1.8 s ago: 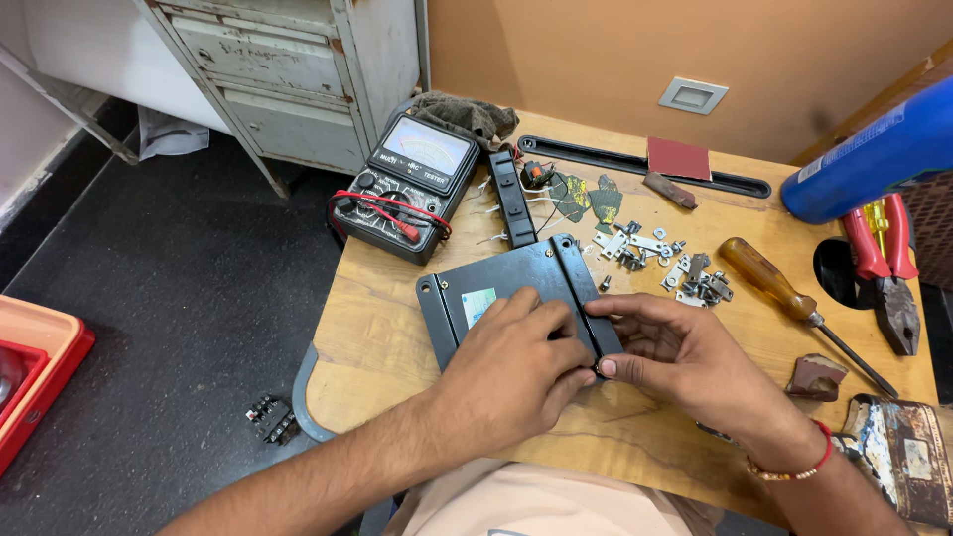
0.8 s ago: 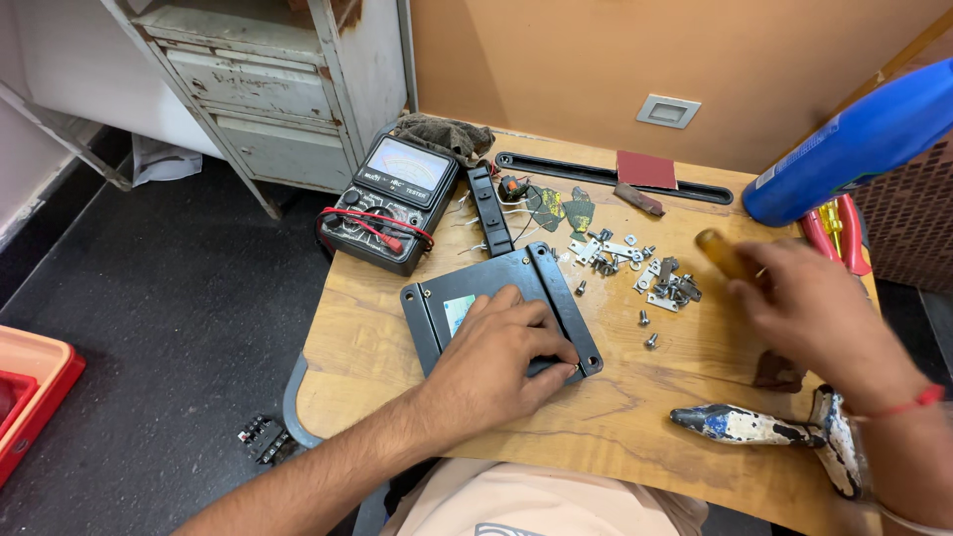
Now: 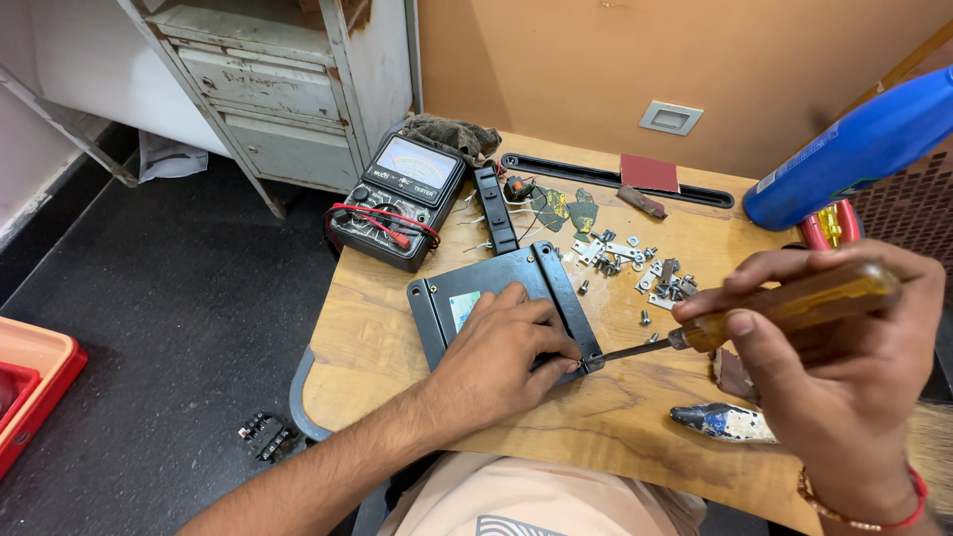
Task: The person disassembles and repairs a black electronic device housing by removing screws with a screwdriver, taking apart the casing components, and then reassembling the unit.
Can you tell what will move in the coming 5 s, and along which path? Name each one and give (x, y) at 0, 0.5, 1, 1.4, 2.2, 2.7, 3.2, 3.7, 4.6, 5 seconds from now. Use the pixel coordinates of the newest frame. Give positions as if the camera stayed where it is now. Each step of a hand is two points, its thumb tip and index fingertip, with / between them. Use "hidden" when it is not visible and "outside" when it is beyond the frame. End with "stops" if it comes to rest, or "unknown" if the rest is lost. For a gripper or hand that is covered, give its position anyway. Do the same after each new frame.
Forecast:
amber-handled screwdriver: (722, 329) (713, 338) (705, 343) (702, 378) (674, 341) (678, 355) (635, 308) (649, 316) (660, 335) (719, 349)
left hand: (568, 373)/(571, 358) (567, 373)/(570, 362) (567, 372)/(571, 363) (566, 372)/(571, 361) (563, 372)/(576, 358) (568, 374)/(575, 355) (568, 368)/(572, 355) (568, 395)/(574, 353) stops
right hand: (743, 312)/(814, 262) (712, 329)/(830, 259) (702, 349)/(817, 279) (647, 354)/(784, 337) (636, 338)/(719, 286) (644, 337)/(735, 298) (641, 294)/(659, 223) (668, 290)/(684, 230) (642, 305)/(709, 266) (755, 298)/(829, 274)

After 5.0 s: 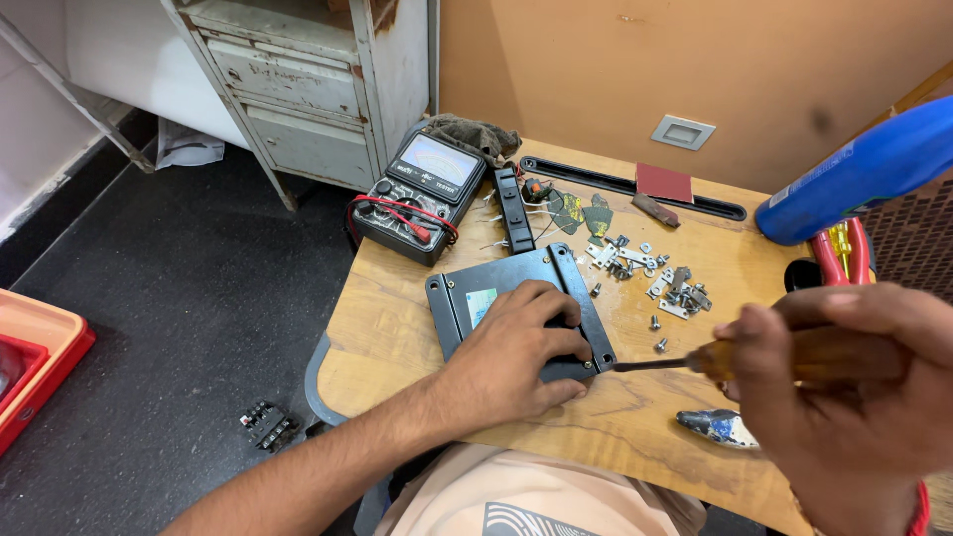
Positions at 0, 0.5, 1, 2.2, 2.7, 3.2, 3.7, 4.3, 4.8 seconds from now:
amber-handled screwdriver: (733, 359) (654, 361) (647, 341) (775, 293) (737, 297) (712, 305) (668, 298) (645, 286) (659, 294)
left hand: (576, 394)/(581, 358) (583, 361)/(579, 351) (576, 351)/(599, 320) (573, 359)/(599, 329) (580, 360)/(598, 330) (583, 362)/(597, 329) (584, 373)/(599, 334) stops
right hand: (767, 312)/(842, 292) (597, 368)/(615, 333) (591, 358)/(647, 370) (834, 203)/(792, 184) (803, 239)/(844, 221) (751, 245)/(802, 236) (658, 239)/(706, 227) (640, 270)/(652, 192) (639, 284)/(683, 215)

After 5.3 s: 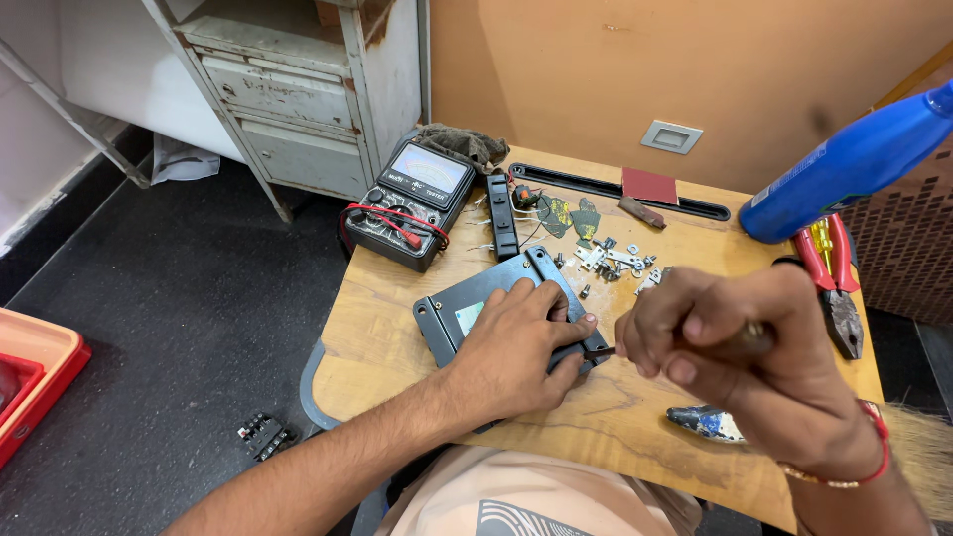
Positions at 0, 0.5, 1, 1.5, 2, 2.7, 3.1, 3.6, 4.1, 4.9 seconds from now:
amber-handled screwdriver: (685, 345) (698, 380) (674, 331) (665, 320) (663, 319) (671, 308) (695, 334) (716, 331) (721, 310) (698, 272)
left hand: (577, 367)/(587, 330) (578, 367)/(586, 331) (578, 367)/(590, 331) (571, 360)/(590, 329) (572, 365)/(589, 331) (576, 365)/(589, 332) (583, 389)/(587, 327) (587, 370)/(588, 328) stops
right hand: (678, 366)/(708, 326) (686, 406)/(738, 383) (657, 293)/(721, 275) (643, 284)/(696, 254) (619, 333)/(669, 281) (689, 301)/(730, 250) (728, 336)/(784, 290) (774, 320)/(820, 294) (794, 280)/(827, 257) (753, 234)/(768, 196)

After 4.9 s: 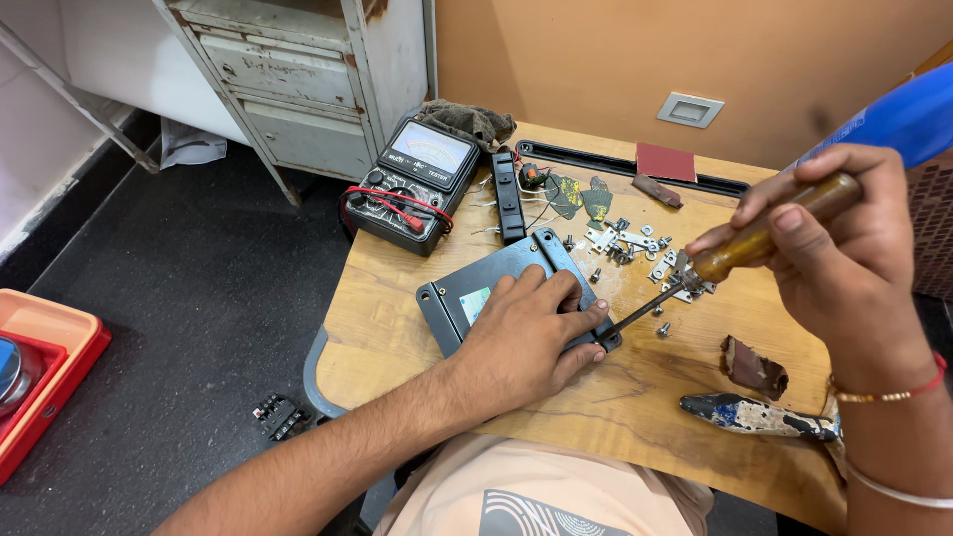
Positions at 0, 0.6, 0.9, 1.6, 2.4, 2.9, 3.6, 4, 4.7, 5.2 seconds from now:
amber-handled screwdriver: (724, 258) (701, 242) (731, 261) (735, 274) (752, 298) (749, 305) (696, 256) (719, 269) (707, 424) (628, 416)
left hand: (601, 361)/(601, 314) (602, 370)/(600, 313) (600, 389)/(600, 313) (588, 362)/(599, 318) (589, 355)/(600, 319) (592, 357)/(601, 318) (586, 347)/(604, 319) (581, 345)/(602, 318) (568, 345)/(599, 315) (572, 339)/(610, 313)
right hand: (787, 216)/(805, 174) (724, 221)/(758, 148) (762, 242)/(813, 177) (770, 255)/(823, 198) (788, 282)/(838, 233) (771, 291)/(801, 245) (696, 237)/(779, 155) (738, 252)/(822, 182) (621, 426)/(620, 401) (593, 449)/(565, 425)

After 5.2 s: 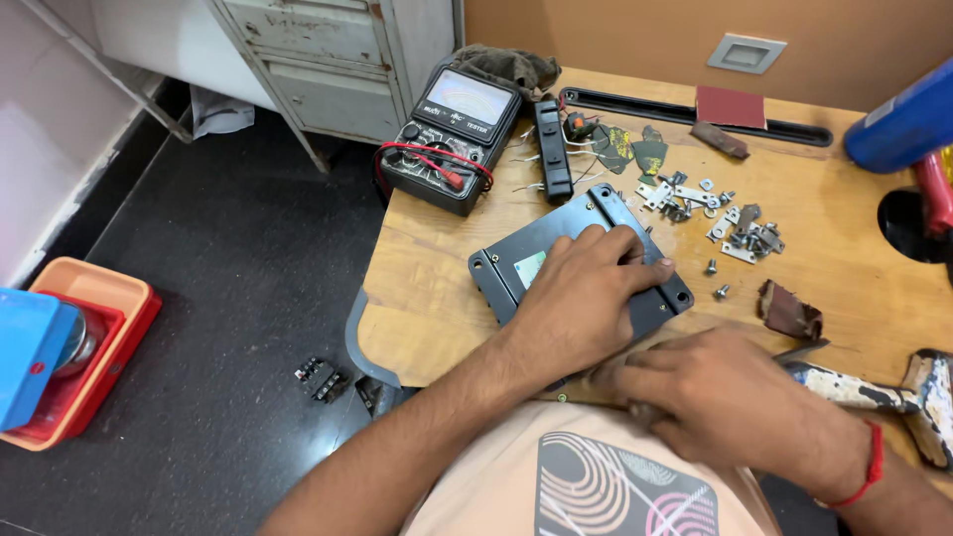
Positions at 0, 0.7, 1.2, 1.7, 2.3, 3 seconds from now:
amber-handled screwdriver: (685, 380) (684, 362) (824, 325) (780, 298) (751, 287) (692, 266)
black device housing: (581, 278) (570, 271) (571, 271) (571, 267) (567, 267) (562, 265)
curled brown sandpaper piece: (789, 311) (763, 294) (757, 279) hidden hidden hidden
left hand: (623, 299)/(665, 271) (625, 295)/(657, 274) (624, 300)/(657, 272) (644, 333)/(660, 266) (642, 332)/(659, 244) (637, 330)/(641, 237)
right hand: (646, 414)/(615, 389) (599, 423)/(583, 403) (778, 328)/(756, 297) (705, 312)/(707, 283) (687, 306)/(679, 296) (663, 300)/(652, 292)

